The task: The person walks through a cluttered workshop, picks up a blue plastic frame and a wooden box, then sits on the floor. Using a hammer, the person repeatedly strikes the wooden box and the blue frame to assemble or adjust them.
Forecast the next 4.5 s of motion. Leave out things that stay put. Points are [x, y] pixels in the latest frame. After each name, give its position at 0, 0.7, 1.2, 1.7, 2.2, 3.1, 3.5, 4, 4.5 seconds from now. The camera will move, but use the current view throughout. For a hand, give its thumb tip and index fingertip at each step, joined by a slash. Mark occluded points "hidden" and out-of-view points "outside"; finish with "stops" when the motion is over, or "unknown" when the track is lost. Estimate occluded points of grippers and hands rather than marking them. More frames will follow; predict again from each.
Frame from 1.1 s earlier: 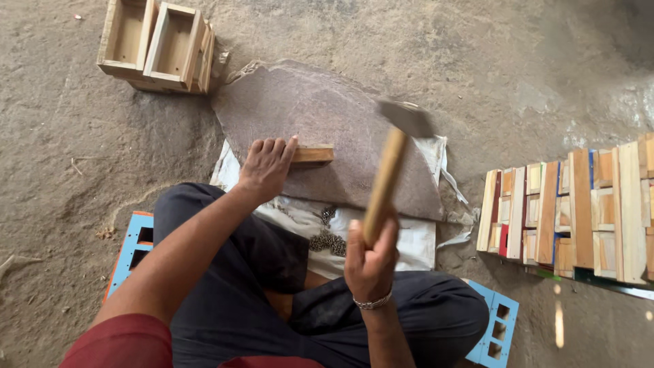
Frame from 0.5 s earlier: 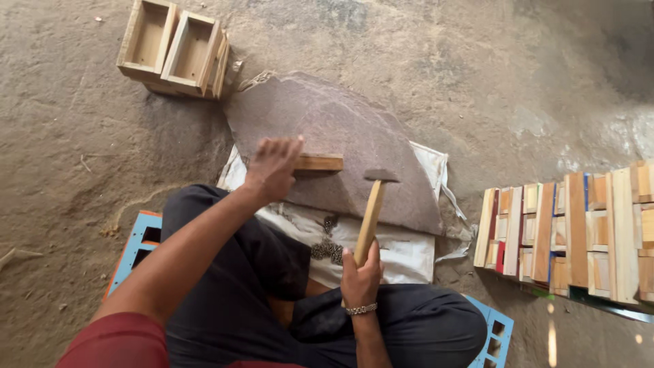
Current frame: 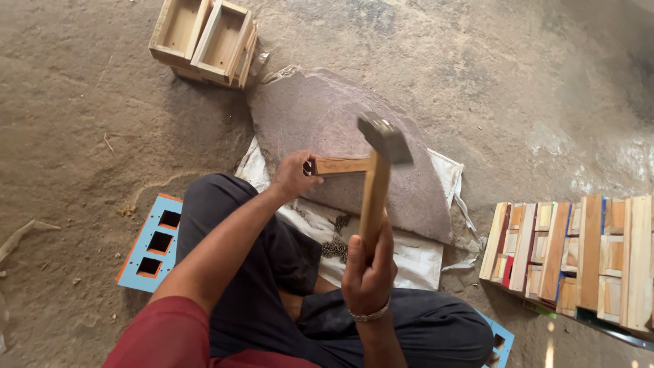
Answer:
wooden-handled hammer: [378, 184] [387, 208] [369, 212] [355, 215] [346, 207] [320, 209] [338, 214] [376, 208] [380, 206]
open wooden box: [339, 167] [343, 182] [331, 187] [331, 190] [332, 190] [334, 191] [334, 188] [324, 172] [324, 172]
left hand: [323, 180]/[316, 165] [313, 179]/[317, 163] [298, 177]/[308, 166] [296, 182]/[306, 165] [299, 182]/[308, 165] [300, 182]/[310, 167] [304, 183]/[310, 168] [287, 145]/[270, 130] [170, 255]/[141, 224]
right hand: [356, 241]/[378, 216] [372, 247]/[384, 236] [358, 249]/[369, 237] [350, 254]/[365, 239] [350, 254]/[371, 235] [332, 244]/[355, 225] [347, 247]/[365, 234] [374, 218]/[376, 220] [354, 223]/[370, 222]

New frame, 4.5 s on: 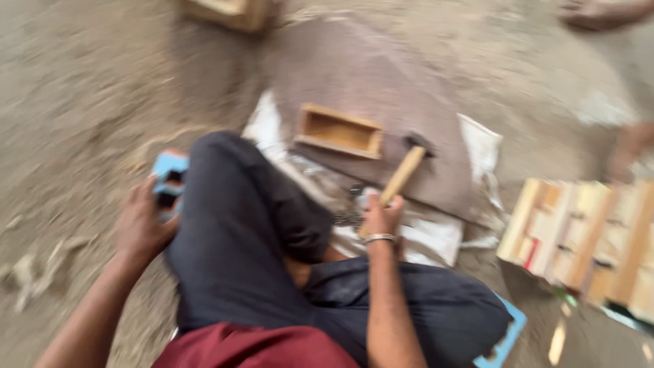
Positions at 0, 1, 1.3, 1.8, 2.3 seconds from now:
wooden-handled hammer: [402, 176] [406, 170] [388, 169] stops
blue three-hole plastic frame: [170, 186] [349, 133] [345, 133] stops
left hand: [181, 211]/[151, 178] [335, 150]/[343, 105] [319, 141]/[308, 120] [309, 160]/[310, 96] [303, 142]/[313, 105]
right hand: [371, 190]/[387, 190] [377, 190]/[410, 178] [359, 156]/[402, 137] [362, 171]/[390, 124] [375, 161]/[374, 109]

